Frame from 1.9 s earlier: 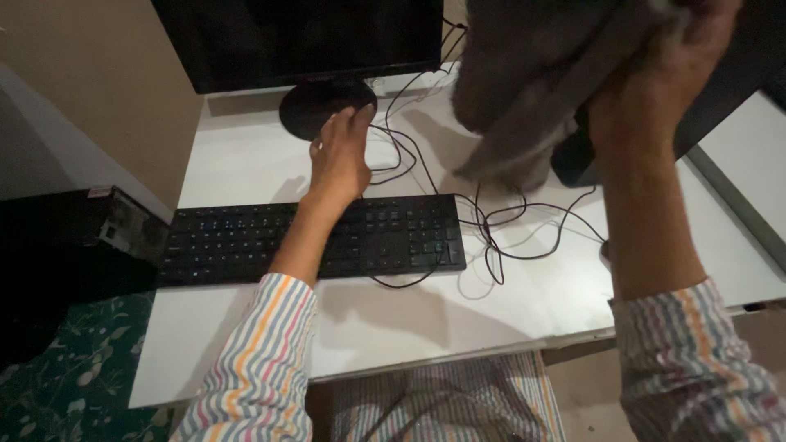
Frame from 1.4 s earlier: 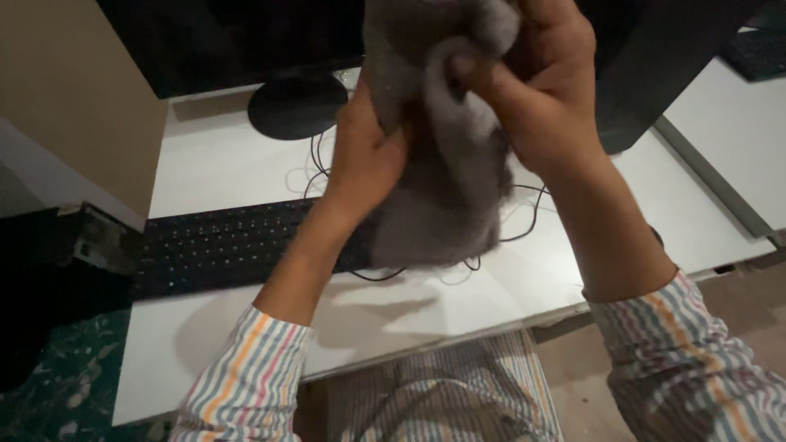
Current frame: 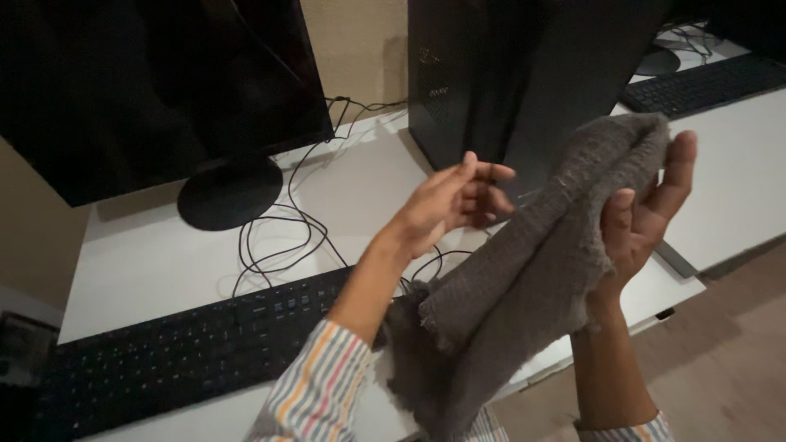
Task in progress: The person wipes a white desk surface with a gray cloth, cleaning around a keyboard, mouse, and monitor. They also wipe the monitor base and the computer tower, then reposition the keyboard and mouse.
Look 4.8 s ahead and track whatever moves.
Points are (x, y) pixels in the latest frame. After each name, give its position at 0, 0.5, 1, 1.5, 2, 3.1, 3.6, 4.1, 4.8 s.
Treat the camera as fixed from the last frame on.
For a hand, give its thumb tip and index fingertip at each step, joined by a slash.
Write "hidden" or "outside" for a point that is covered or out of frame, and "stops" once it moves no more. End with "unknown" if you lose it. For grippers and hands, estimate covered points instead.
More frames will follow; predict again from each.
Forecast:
gray cloth: (522, 270) (563, 209) (587, 164) (515, 204) (512, 193) (465, 268) (453, 250) (452, 251) (538, 166)
thin black mouse cable: (473, 215) (400, 132) (402, 129) (431, 201) (442, 213) (448, 203) (429, 198) (439, 186) (474, 214)
left hand: (475, 162)/(506, 179) (426, 104)/(423, 107) (431, 89)/(440, 92) (439, 189)/(444, 194) (451, 211)/(459, 210) (461, 255)/(435, 177) (408, 200)/(399, 211) (429, 173)/(436, 156) (495, 196)/(494, 189)
right hand: (628, 196)/(682, 149) (634, 107)/(674, 65) (604, 75)/(592, 45) (537, 134)/(532, 93) (553, 106)/(528, 105) (456, 217)/(445, 197) (494, 171)/(481, 151) (454, 206)/(452, 207) (591, 69)/(604, 57)

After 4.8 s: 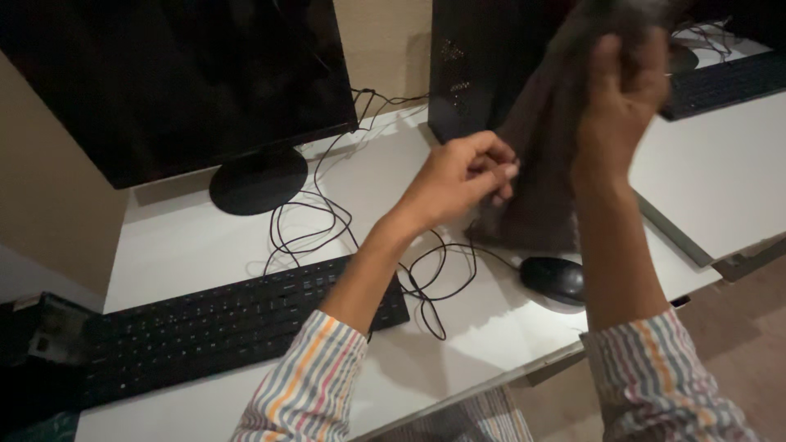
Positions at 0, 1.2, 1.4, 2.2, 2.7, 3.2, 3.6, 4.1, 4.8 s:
gray cloth: (553, 141) (538, 196) (504, 223) (506, 227) (497, 234) (502, 238) (532, 201) (527, 229) (536, 210)
thin black mouse cable: (506, 169) (481, 197) (470, 197) (473, 214) (470, 223) (467, 227) (477, 226) stops
left hand: (512, 170)/(511, 165) (480, 210)/(488, 188) (475, 210)/(477, 189) (468, 222)/(476, 217) (468, 231)/(468, 213) (464, 232)/(467, 218) (471, 235)/(477, 219) stops
right hand: (604, 44)/(616, 32) (560, 99)/(538, 91) (493, 166)/(482, 155) (516, 200)/(492, 181) (510, 207)/(493, 190) (483, 220)/(473, 202) (563, 116)/(549, 96) (530, 148)/(516, 129) (547, 118)/(538, 107)

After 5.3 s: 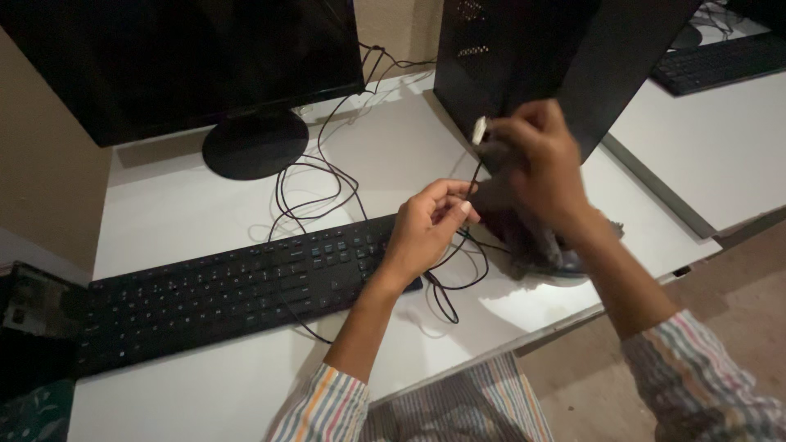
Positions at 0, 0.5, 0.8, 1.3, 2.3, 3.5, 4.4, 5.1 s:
gray cloth: (516, 215) (504, 227) (486, 233) (479, 232) (521, 187) (481, 232) (478, 224) (476, 224)
thin black mouse cable: (470, 193) (435, 161) (436, 136) (429, 166) (463, 195) (424, 146) (441, 164) (435, 171)
left hand: (467, 205)/(473, 190) (439, 162)/(445, 154) (438, 140)/(447, 133) (410, 133)/(436, 110) (458, 205)/(463, 196) (426, 145)/(435, 157) (413, 167)/(439, 166) (436, 187)/(440, 170)
right hand: (520, 160)/(495, 131) (522, 163)/(506, 146) (494, 178)/(473, 159) (442, 204)/(433, 180) (551, 62)/(535, 44) (475, 208)/(449, 197) (460, 212)/(435, 199) (485, 213)/(469, 202)

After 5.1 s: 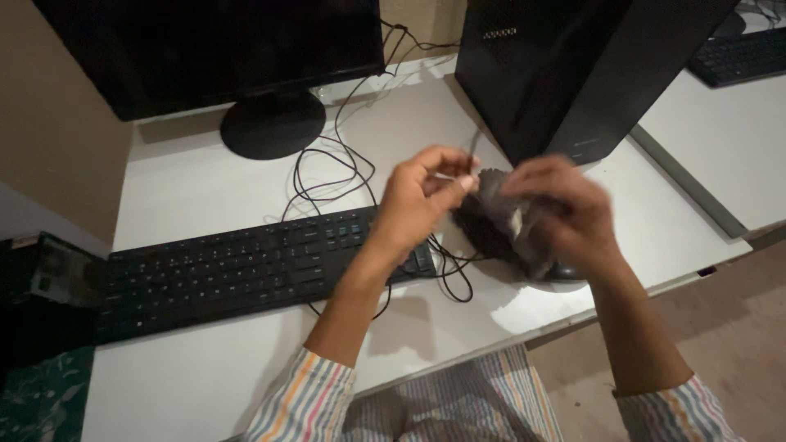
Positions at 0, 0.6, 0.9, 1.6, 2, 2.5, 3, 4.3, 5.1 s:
gray cloth: (510, 221) (500, 219) (508, 217) (512, 218) (523, 219) (512, 230) (544, 193) (515, 211) (507, 225)
thin black mouse cable: (472, 162) (456, 140) (462, 141) (454, 151) (419, 110) (474, 167) (466, 154) (430, 147) (422, 162)
left hand: (470, 179)/(476, 161) (461, 149)/(462, 134) (468, 152)/(467, 138) (478, 165)/(480, 157) (435, 103)/(448, 107) (467, 174)/(466, 164) (461, 230)/(437, 195) (408, 152)/(405, 160) (386, 167)/(385, 174)
right hand: (521, 210)/(505, 198) (485, 190)/(484, 179) (475, 189)/(478, 175) (482, 188)/(483, 175) (471, 223)/(470, 208) (485, 205)/(481, 195) (612, 136)/(603, 143) (494, 220)/(491, 201) (505, 206)/(496, 183)

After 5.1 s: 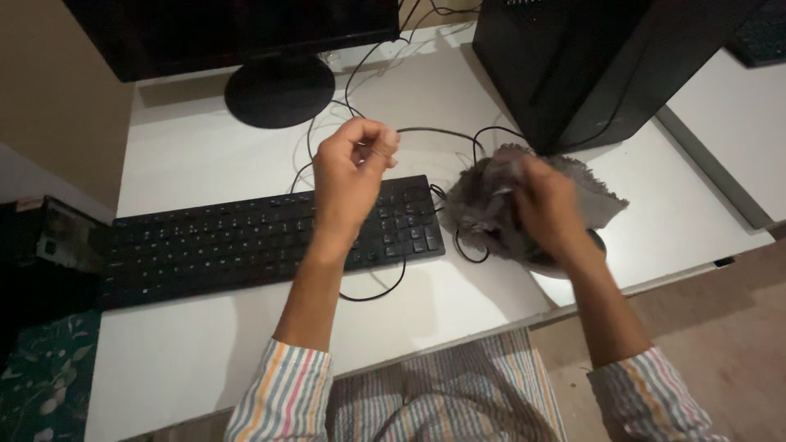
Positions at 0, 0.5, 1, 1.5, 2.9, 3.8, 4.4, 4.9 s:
gray cloth: (516, 203) (565, 147) (596, 95) (574, 130) (582, 78) (628, 86) (543, 198) (566, 196)
black computer mouse: (585, 248) (585, 248) (574, 242) (571, 255) (497, 193) (492, 148) stops
thin black mouse cable: (430, 130) (455, 157) (454, 165) (447, 172) (419, 125) (432, 135) (434, 151) (442, 177)
left hand: (396, 132)/(393, 140) (409, 166)/(424, 157) (556, 241)/(570, 213) (492, 211)/(495, 205) (488, 222)/(479, 180) (449, 188)/(438, 156) (449, 184)/(443, 173) (438, 196)/(449, 190)
right hand: (516, 182)/(509, 157) (651, 85)/(625, 77) (722, 81)/(706, 44) (637, 122)/(641, 88) (753, 59)/(721, 37) (760, 67)/(753, 38) (463, 200)/(460, 159) (541, 194)/(550, 147)

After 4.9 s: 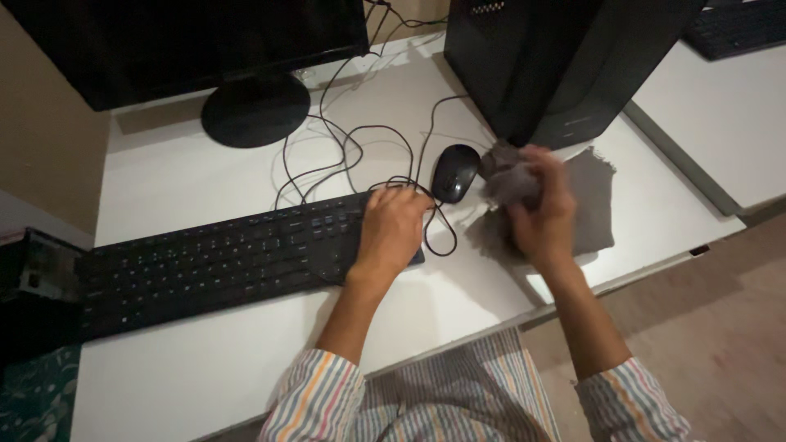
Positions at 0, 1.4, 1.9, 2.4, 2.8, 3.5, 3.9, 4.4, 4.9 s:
gray cloth: (540, 203) (535, 200) (520, 221) (515, 220) (522, 225) (523, 217) (521, 210) (526, 218) (501, 212)
thin black mouse cable: (424, 190) (429, 170) (427, 152) (427, 153) (432, 183) (410, 181) (426, 168) stops
left hand: (420, 210)/(431, 203) (432, 181)/(439, 187) (398, 167)/(420, 149) (398, 172)/(430, 155) (416, 173)/(424, 150) (396, 168)/(399, 174) (426, 185)/(404, 165) (421, 203)/(425, 188) (410, 179)/(412, 169)
right hand: (517, 202)/(521, 157) (508, 188)/(521, 163) (431, 224)/(419, 194) (434, 212)/(422, 184) (462, 222)/(444, 200) (445, 202)/(444, 181) (490, 172)/(492, 158) (454, 198)/(426, 167) (500, 160)/(499, 118)

